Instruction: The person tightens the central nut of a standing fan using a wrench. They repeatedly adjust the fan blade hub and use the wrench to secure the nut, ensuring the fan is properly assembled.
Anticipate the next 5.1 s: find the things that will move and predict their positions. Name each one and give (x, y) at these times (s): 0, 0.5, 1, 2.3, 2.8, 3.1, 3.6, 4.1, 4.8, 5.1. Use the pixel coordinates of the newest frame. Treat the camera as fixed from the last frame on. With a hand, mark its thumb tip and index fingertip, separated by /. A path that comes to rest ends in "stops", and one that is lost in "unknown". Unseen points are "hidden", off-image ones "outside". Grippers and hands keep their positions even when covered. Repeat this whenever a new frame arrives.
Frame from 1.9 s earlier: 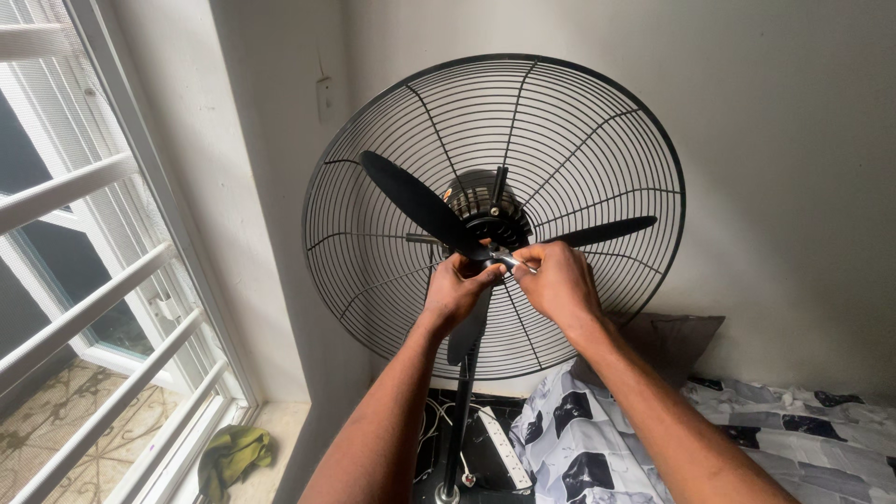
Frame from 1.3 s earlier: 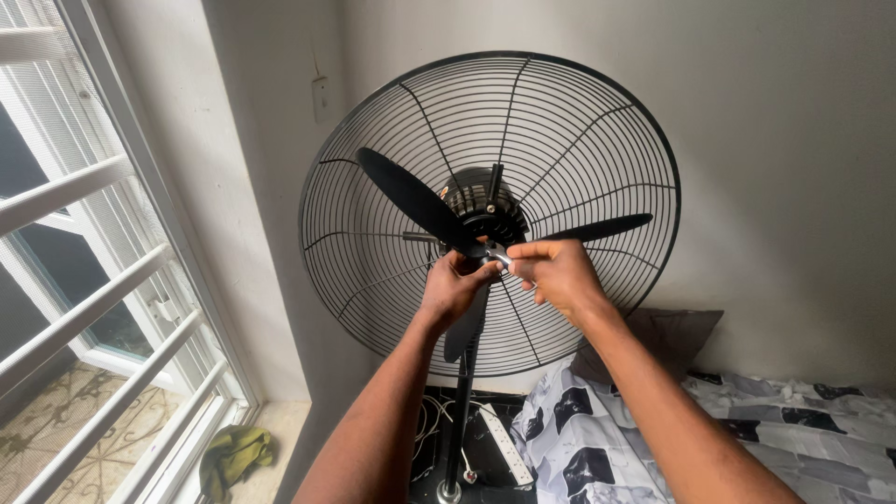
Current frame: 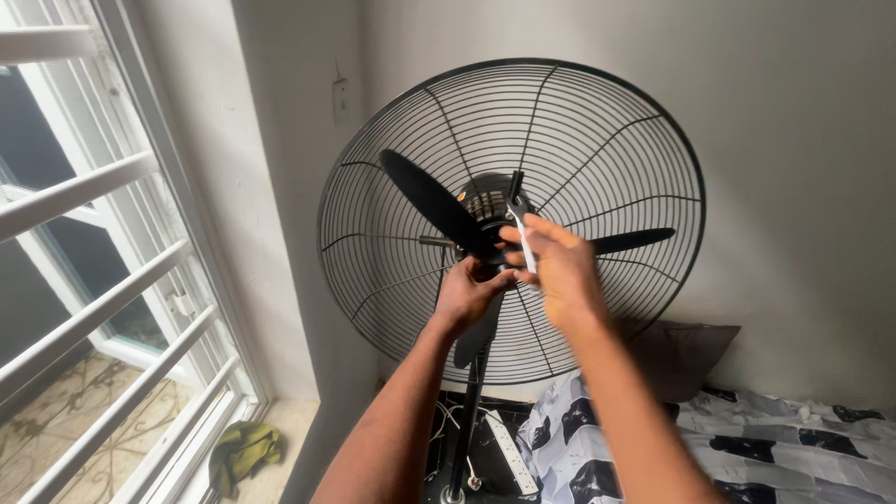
silver open-end wrench: (525, 242) (532, 264) (529, 264) (530, 265) (487, 281) (456, 256) (526, 243) (535, 254) (531, 259) (527, 268)
left hand: (512, 276)/(500, 262) (513, 272)/(498, 250) (513, 272)/(499, 250) (515, 276)/(501, 254) (494, 285)/(491, 275) (499, 281)/(491, 275) (511, 275)/(501, 261) stops
right hand: (532, 236)/(527, 221) (536, 273)/(534, 260) (533, 269)/(533, 259) (536, 268)/(531, 261) (494, 260)/(499, 252) (471, 242)/(467, 242) (526, 243)/(519, 225) (534, 267)/(531, 245) (535, 264)/(531, 253) (522, 275)/(524, 260)

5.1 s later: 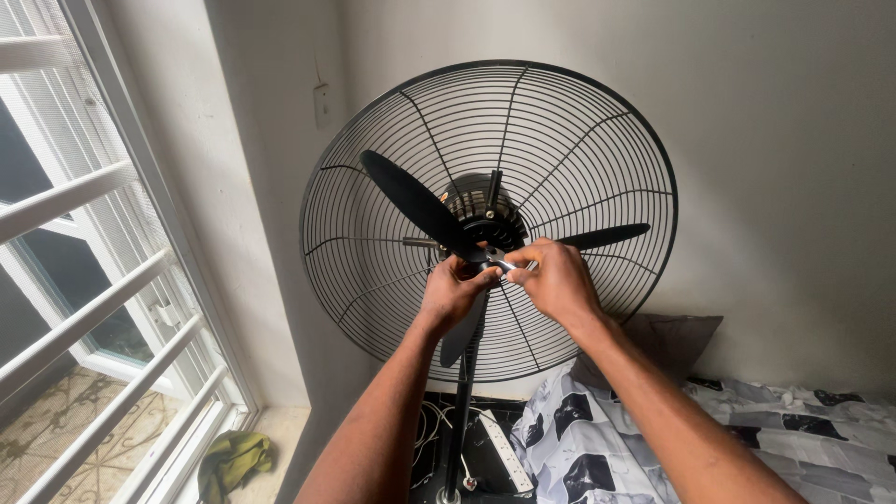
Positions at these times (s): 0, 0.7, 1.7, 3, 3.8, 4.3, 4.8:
silver open-end wrench: (514, 267) (502, 279) (500, 261) (507, 258) (469, 275) (513, 258) (543, 241)
left hand: (497, 273)/(483, 250) (496, 274)/(484, 266) (497, 275)/(485, 259) (503, 274)/(488, 249) (485, 277)/(479, 276) (499, 275)/(484, 268) (504, 274)/(487, 250)
right hand: (509, 274)/(510, 260) (487, 258)/(490, 240) (503, 268)/(502, 264) (507, 258)/(508, 253) (474, 252)/(500, 243) (500, 247)/(510, 228) (534, 252)/(531, 231)

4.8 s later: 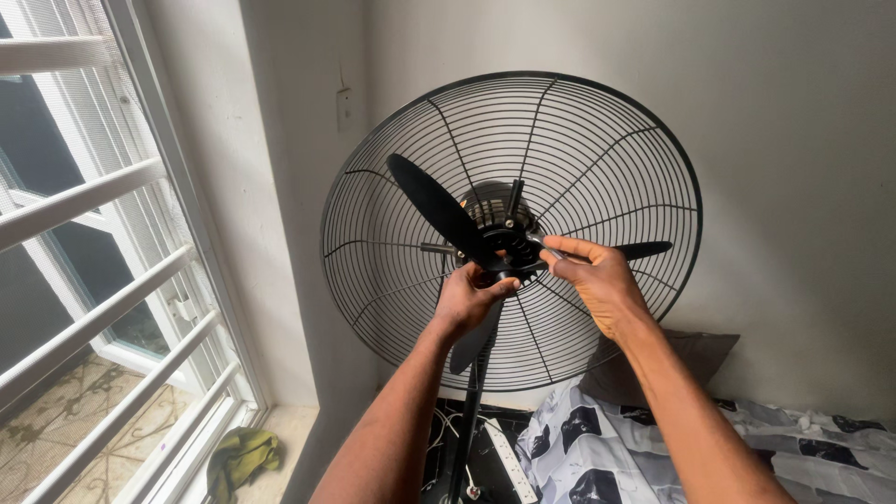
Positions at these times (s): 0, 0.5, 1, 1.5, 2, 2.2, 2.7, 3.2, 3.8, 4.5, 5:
silver open-end wrench: (557, 253) (557, 253) (551, 271) (539, 281) (506, 294) (468, 279) (491, 259) (539, 279) (530, 295) (529, 272) (540, 275)
left hand: (517, 284)/(500, 260) (517, 283)/(501, 259) (514, 284)/(497, 260) (514, 283)/(501, 259) (507, 292)/(500, 268) (499, 297)/(497, 273) (505, 291)/(493, 279) (514, 287)/(498, 263) stops
right hand: (549, 265)/(546, 243) (580, 247)/(576, 230) (580, 264)/(575, 257) (559, 281)/(545, 279) (510, 288)/(503, 280) (470, 269)/(461, 267) (501, 285)/(497, 264) (552, 282)/(542, 277) (529, 289)/(520, 284) (535, 286)/(529, 271) (555, 273)/(542, 271)

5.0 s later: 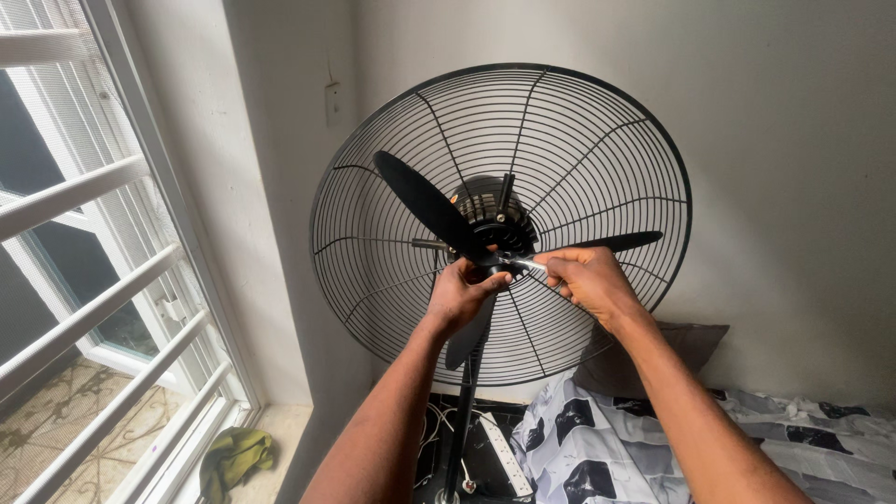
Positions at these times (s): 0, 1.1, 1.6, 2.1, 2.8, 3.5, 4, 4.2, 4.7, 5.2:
silver open-end wrench: (536, 267) (494, 283) (530, 266) (527, 268) (463, 284) (534, 278) (530, 281) (514, 283) (470, 281) (521, 279)
left hand: (511, 277)/(494, 253) (496, 289)/(494, 270) (509, 278)/(494, 253) (508, 277)/(494, 253) (491, 290)/(485, 276) (509, 278)/(493, 255) (508, 282)/(492, 255) (503, 281)/(491, 260) (497, 292)/(494, 279) (499, 279)/(490, 253)
right hand: (551, 266)/(538, 263) (490, 279)/(503, 267) (540, 272)/(535, 263) (535, 270)/(529, 265) (472, 270)/(478, 267) (542, 271)/(528, 270) (533, 270)/(521, 267) (518, 275)/(507, 269) (479, 264)/(475, 263) (533, 263)/(520, 255)

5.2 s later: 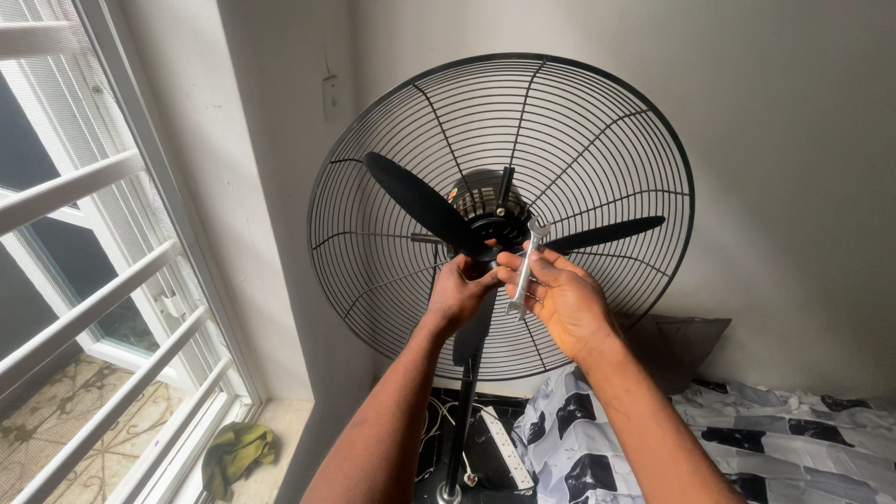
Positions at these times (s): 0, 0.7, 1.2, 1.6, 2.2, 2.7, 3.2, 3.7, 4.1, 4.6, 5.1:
silver open-end wrench: (525, 272) (534, 274) (528, 276) (528, 274) (533, 266) (527, 262) (523, 257) (519, 261) (473, 271) (493, 259) (535, 256)
left hand: (502, 272)/(493, 246) (508, 272)/(494, 249) (506, 271)/(496, 250) (502, 272)/(494, 249) (511, 272)/(497, 252) (512, 273)/(496, 249) (514, 272)/(496, 247) (514, 274)/(496, 249) (493, 283)/(496, 267) (504, 281)/(493, 268) (515, 274)/(498, 249)
right hand: (537, 256)/(524, 247) (538, 259)/(527, 256) (540, 261)/(517, 257) (536, 268)/(519, 255) (529, 265)/(530, 254) (527, 267)/(532, 260) (525, 261)/(528, 256) (523, 265)/(520, 260) (482, 260)/(479, 259) (494, 256)/(486, 244) (537, 264)/(536, 252)

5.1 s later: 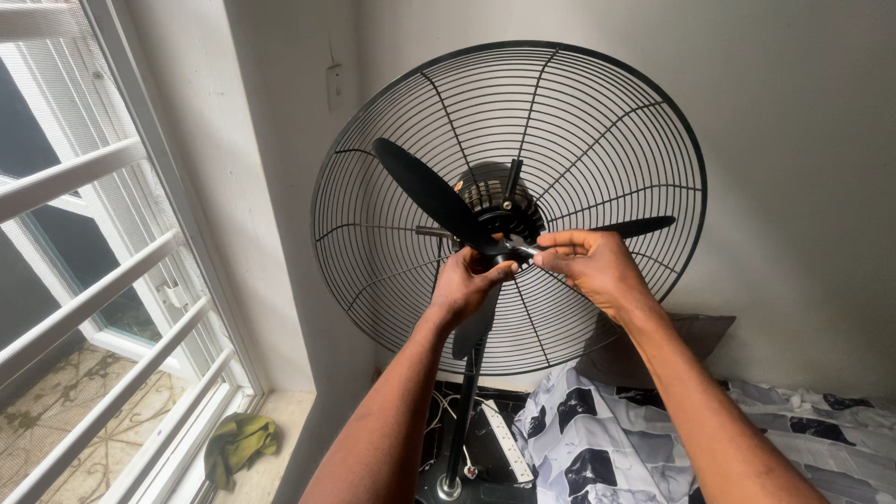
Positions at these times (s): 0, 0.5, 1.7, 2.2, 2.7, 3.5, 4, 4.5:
silver open-end wrench: (536, 251) (537, 254) (495, 271) (534, 260) (540, 257) (534, 261) (494, 270) (493, 245)
left hand: (516, 268)/(499, 243) (517, 267)/(498, 244) (498, 278)/(497, 243) (506, 264)/(496, 237) (512, 267)/(495, 243) (516, 269)/(498, 245) (499, 277)/(494, 263) (481, 268)/(489, 245)
right hand: (538, 258)/(537, 246) (538, 263)/(539, 252) (484, 264)/(489, 254) (540, 253)/(524, 246) (532, 249)/(533, 255) (535, 249)/(533, 269) (502, 239)/(489, 243) (497, 241)/(486, 240)

